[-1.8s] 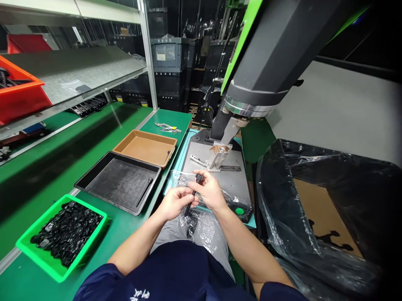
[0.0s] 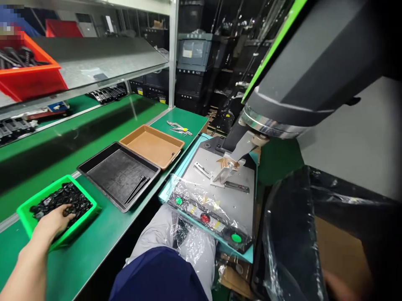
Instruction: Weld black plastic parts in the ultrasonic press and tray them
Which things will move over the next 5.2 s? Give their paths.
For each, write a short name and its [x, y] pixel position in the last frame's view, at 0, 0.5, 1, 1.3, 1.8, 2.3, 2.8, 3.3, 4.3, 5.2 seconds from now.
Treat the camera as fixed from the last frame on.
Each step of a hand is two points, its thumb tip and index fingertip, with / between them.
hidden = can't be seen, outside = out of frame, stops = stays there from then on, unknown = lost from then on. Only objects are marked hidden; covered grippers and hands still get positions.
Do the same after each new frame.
black plastic stem with round head: hidden hidden hidden [262, 223] [218, 220] [209, 218] [208, 214] [208, 214] [211, 215] [227, 169]
small black plastic cap: hidden hidden [162, 196] [219, 218] [209, 211] [210, 217] [209, 213] [210, 214] [214, 216] hidden
left hand: [76, 210]/[73, 211] [79, 205]/[78, 201] [160, 198]/[160, 192] [217, 222]/[216, 212] [208, 218]/[206, 211] [207, 220]/[208, 216] [204, 218]/[205, 214] [206, 216]/[206, 212] [210, 219]/[212, 216] [234, 165]/[233, 160]

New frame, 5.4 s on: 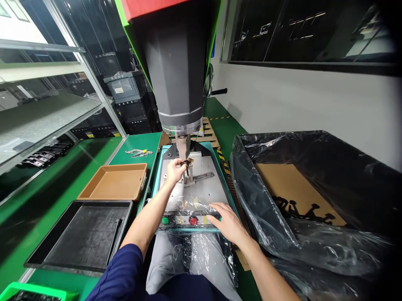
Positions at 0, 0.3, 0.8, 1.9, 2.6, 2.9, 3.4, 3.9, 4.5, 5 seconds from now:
clear plastic film sheet: [198, 232] [198, 232] [202, 232] [191, 202] [190, 179] [190, 180] [193, 181] [193, 181] [189, 181] [189, 181]
left hand: [186, 165]/[185, 163] [186, 163]/[185, 164] [184, 170]/[183, 165] [176, 189]/[180, 178] [179, 156]/[172, 158] [176, 156]/[172, 156] [177, 153]/[174, 155] [162, 156]/[160, 154] [163, 220]/[157, 214] [162, 221]/[156, 215]
right hand: [209, 215]/[207, 205] [215, 215]/[211, 204] [209, 204]/[207, 205] [196, 188]/[195, 186] [194, 141]/[198, 146] [196, 139]/[199, 144] [199, 144]/[203, 148] [224, 151]/[224, 151] [225, 224]/[234, 217] [226, 226]/[234, 219]

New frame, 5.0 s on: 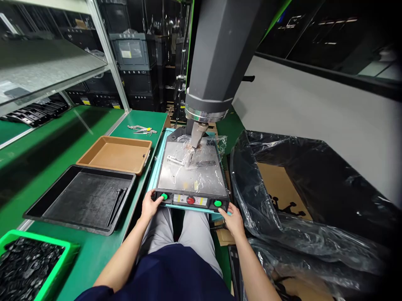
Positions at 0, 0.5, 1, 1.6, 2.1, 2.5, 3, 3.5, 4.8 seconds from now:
black plastic stem with round head: [195, 150] [195, 150] [195, 150] [195, 150] [195, 150] [195, 150] [196, 146] [184, 180] [171, 184]
clear plastic film sheet: [195, 163] [195, 163] [195, 163] [196, 167] [190, 199] [187, 208] stops
left hand: [162, 196]/[156, 190] [159, 196]/[156, 189] [182, 194]/[170, 178] [180, 192]/[180, 193] [165, 226]/[165, 228] [169, 226]/[167, 229] [160, 227]/[153, 213] [174, 204]/[173, 190] [168, 198]/[170, 198]
right hand: [220, 207]/[226, 203] [226, 204]/[232, 200] [225, 190]/[230, 186] [221, 187]/[222, 189] [215, 235]/[213, 238] [222, 209]/[224, 207] [193, 146]/[194, 146] [192, 168]/[190, 164] [171, 179]/[174, 172]

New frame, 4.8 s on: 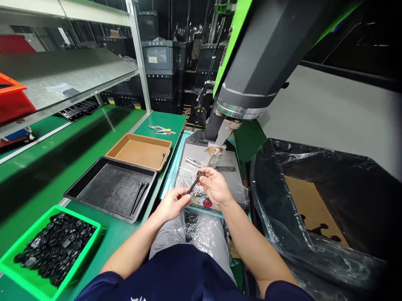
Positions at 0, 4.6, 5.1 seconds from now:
black plastic stem with round head: [194, 183] [159, 160] [159, 160]
left hand: [193, 195]/[194, 196] [205, 222]/[206, 212] [212, 217]/[213, 212]

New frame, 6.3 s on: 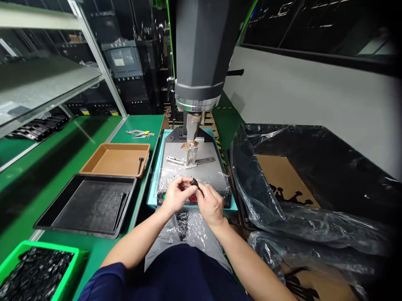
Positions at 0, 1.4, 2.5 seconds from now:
clear plastic film sheet: [187, 205] [187, 205] [192, 198]
black plastic stem with round head: [195, 185] [190, 151] [190, 152]
left hand: [196, 187]/[193, 181] [192, 145]/[192, 144] [167, 171]/[163, 165]
right hand: [198, 188]/[195, 184] [213, 191]/[209, 187] [218, 173]/[221, 167]

